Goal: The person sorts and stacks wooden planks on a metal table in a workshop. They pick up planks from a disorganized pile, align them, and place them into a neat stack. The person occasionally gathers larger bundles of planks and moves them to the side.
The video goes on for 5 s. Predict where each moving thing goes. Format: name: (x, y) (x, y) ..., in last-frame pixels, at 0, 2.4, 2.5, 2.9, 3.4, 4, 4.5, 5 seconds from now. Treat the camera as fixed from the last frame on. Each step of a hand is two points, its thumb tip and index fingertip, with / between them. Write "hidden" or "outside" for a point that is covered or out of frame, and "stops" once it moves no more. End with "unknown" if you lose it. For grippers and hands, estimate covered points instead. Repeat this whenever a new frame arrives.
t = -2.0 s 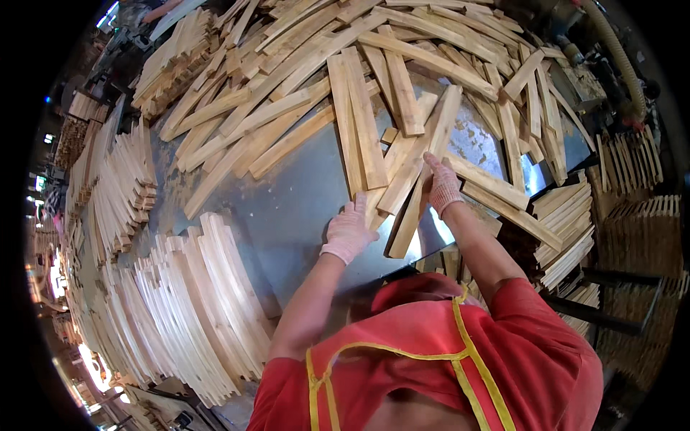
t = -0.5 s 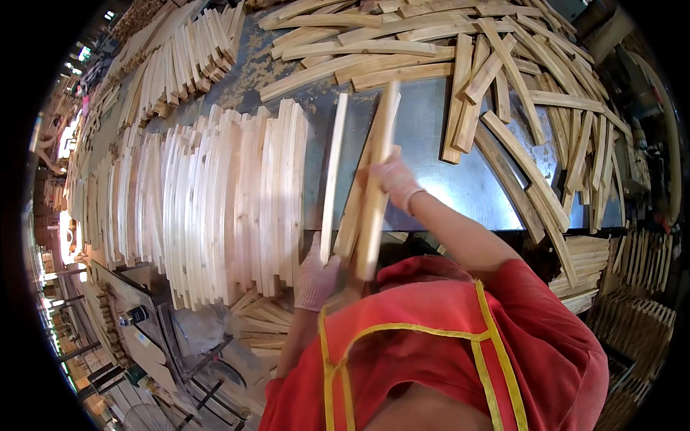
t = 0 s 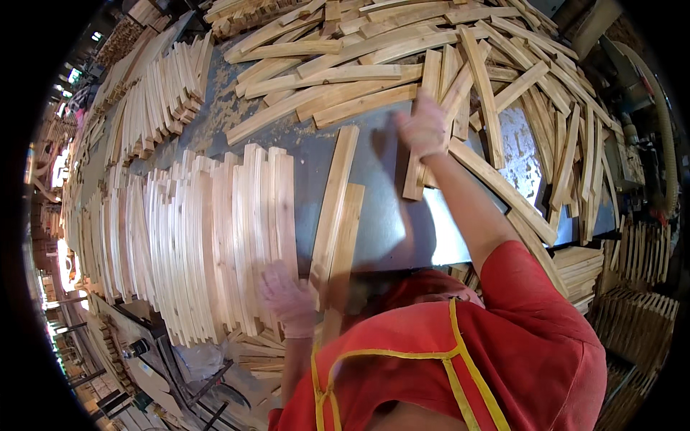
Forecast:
pair of wooden planks: (429, 119) (389, 190) (385, 195) (315, 214) (309, 224) stops
light wooden plank: (501, 191) (501, 191) (501, 191) (501, 191) (501, 191) (475, 176) (447, 217) (318, 222)
brown wooden plank: (478, 204) (478, 204) (478, 204) (478, 204) (478, 204) (478, 204) (433, 215) (334, 256)
tan wooden slat: (537, 253) (537, 253) (537, 253) (537, 253) (533, 255) (510, 212) (450, 232) hidden
left hand: (301, 282)/(277, 263) (373, 272)/(366, 263) (367, 279)/(361, 270) (334, 289)/(307, 264) (401, 264)/(401, 231) (424, 265)/(421, 234) (366, 273)/(348, 248) (339, 256)/(319, 231)
right hand: (394, 119)/(410, 108) (383, 214)/(382, 203) (378, 219)/(377, 209) (324, 278)/(322, 260) (537, 267)/(544, 252) (498, 218)/(504, 187) (432, 241)/(453, 198) (433, 193)/(436, 184)

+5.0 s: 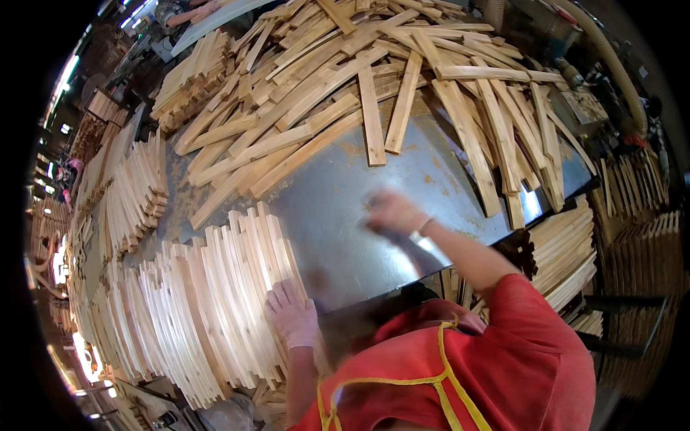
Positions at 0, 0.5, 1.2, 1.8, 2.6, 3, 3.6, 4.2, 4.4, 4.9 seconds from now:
light wooden plank: (474, 151) (404, 163) (380, 224) (298, 271) (300, 254) (300, 254) hidden hidden hidden hidden
long pale wooden plank: (485, 73) (485, 73) (435, 158) (363, 166) (387, 122) outside hidden hidden hidden hidden
pale wooden plank: hidden hidden hidden hidden (473, 85) (486, 85) (367, 205) (300, 261) stops
pinkish wooden plank: (371, 116) (371, 116) (371, 116) (371, 116) (371, 116) (371, 116) (371, 116) (371, 116) (371, 116) (403, 125)
yellowish wooden plank: (403, 102) (403, 102) (403, 102) (403, 102) (403, 102) (403, 102) (403, 102) (403, 102) (403, 102) (430, 127)
reddish wooden plank: hidden hidden hidden hidden hidden hidden hidden (481, 141) (459, 140) (462, 166)
left hand: (309, 301)/(283, 282) (405, 245)/(377, 218) (397, 295)/(394, 288) (357, 318)/(330, 297) (355, 286)/(332, 271) (354, 283)/(332, 268) (378, 259)/(352, 241) (344, 256)/(318, 232) (377, 189)/(355, 166) (416, 171)/(411, 174)
right hand: (370, 222)/(376, 211) (434, 157)/(427, 131) (426, 124)/(417, 140) (379, 185)/(370, 178) (436, 174)/(426, 162) (464, 115)/(452, 96) (326, 147)/(337, 143) (441, 82)/(452, 75) (422, 86)/(437, 80) (425, 116)/(430, 111)

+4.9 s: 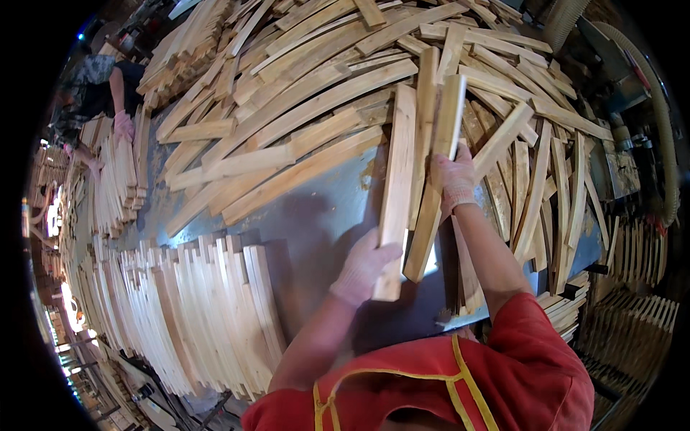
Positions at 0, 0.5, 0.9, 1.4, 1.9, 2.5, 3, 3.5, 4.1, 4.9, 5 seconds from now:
pinkish wooden plank: (396, 192) (281, 302) (263, 319) (263, 319) (263, 319) hidden hidden hidden hidden hidden hidden
yellowish wooden plank: (436, 178) (299, 298) (279, 316) (279, 316) (279, 316) hidden hidden hidden hidden hidden hidden
knotty wooden plank: (496, 145) (496, 145) (453, 173) (418, 211) (335, 240) (248, 312) (349, 78) hidden hidden hidden hidden
light wooden plank: hidden hidden hidden (488, 189) (435, 206) (291, 301) (291, 307) (291, 307) (291, 307) hidden hidden
tan wooden plank: hidden hidden hidden hidden hidden (407, 242) (407, 242) (400, 239) (320, 316) hidden hidden
light wooden plank: hidden hidden hidden hidden hidden hidden (487, 163) (375, 199) (319, 325) hidden hidden
long wooden plank: (424, 124) (424, 124) (424, 124) (424, 124) (424, 124) (424, 124) (424, 124) (424, 124) (424, 124) (348, 137) (345, 137)
long wooden plank: hidden (414, 146) (414, 146) (414, 146) (414, 146) (414, 146) (414, 146) (414, 146) (414, 146) (387, 119) (391, 132)
left hand: (400, 246)/(396, 239) (321, 362)/(299, 345) (324, 363)/(298, 344) (379, 299)/(359, 266) (339, 328)/(312, 303) (291, 368)/(268, 352) (354, 319)/(320, 289) (381, 284)/(361, 251) (352, 379)/(326, 360) (307, 226)/(288, 197) (307, 213)/(290, 184)
right hand: (434, 155)/(442, 145) (298, 309)/(305, 295) (432, 203)/(435, 181) (416, 213)/(406, 194) (434, 158)/(453, 144) (290, 312)/(291, 296) (350, 118)/(357, 102) (441, 196)/(436, 166) (335, 326)/(349, 309) (380, 117)/(384, 114) (399, 134)/(398, 128)

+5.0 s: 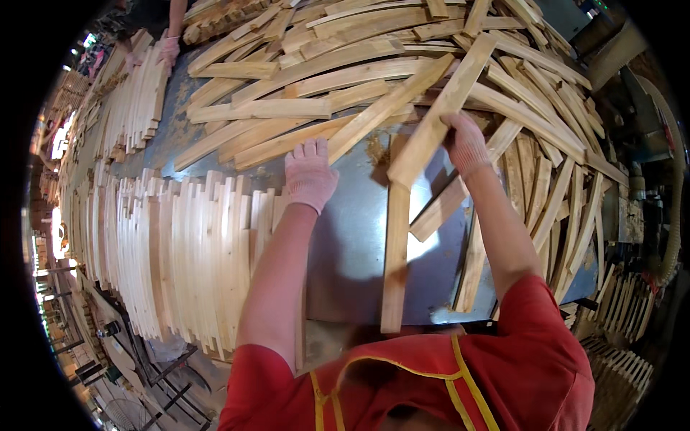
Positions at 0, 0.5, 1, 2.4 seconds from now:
long wooden plank: (386, 108) (371, 199) (329, 252) (330, 270)
long wooden plank: (442, 110) (413, 211) (336, 247) (347, 273)
reddish wooden plank: (396, 237) (396, 237) (355, 277) (318, 274)
left hand: (330, 171)/(321, 137) (357, 294)/(345, 264) (345, 321)/(313, 291) (257, 350)/(231, 350)
right hand: (443, 117)/(443, 112) (389, 256)/(401, 224) (351, 277)/(349, 256) (348, 267)/(364, 241)

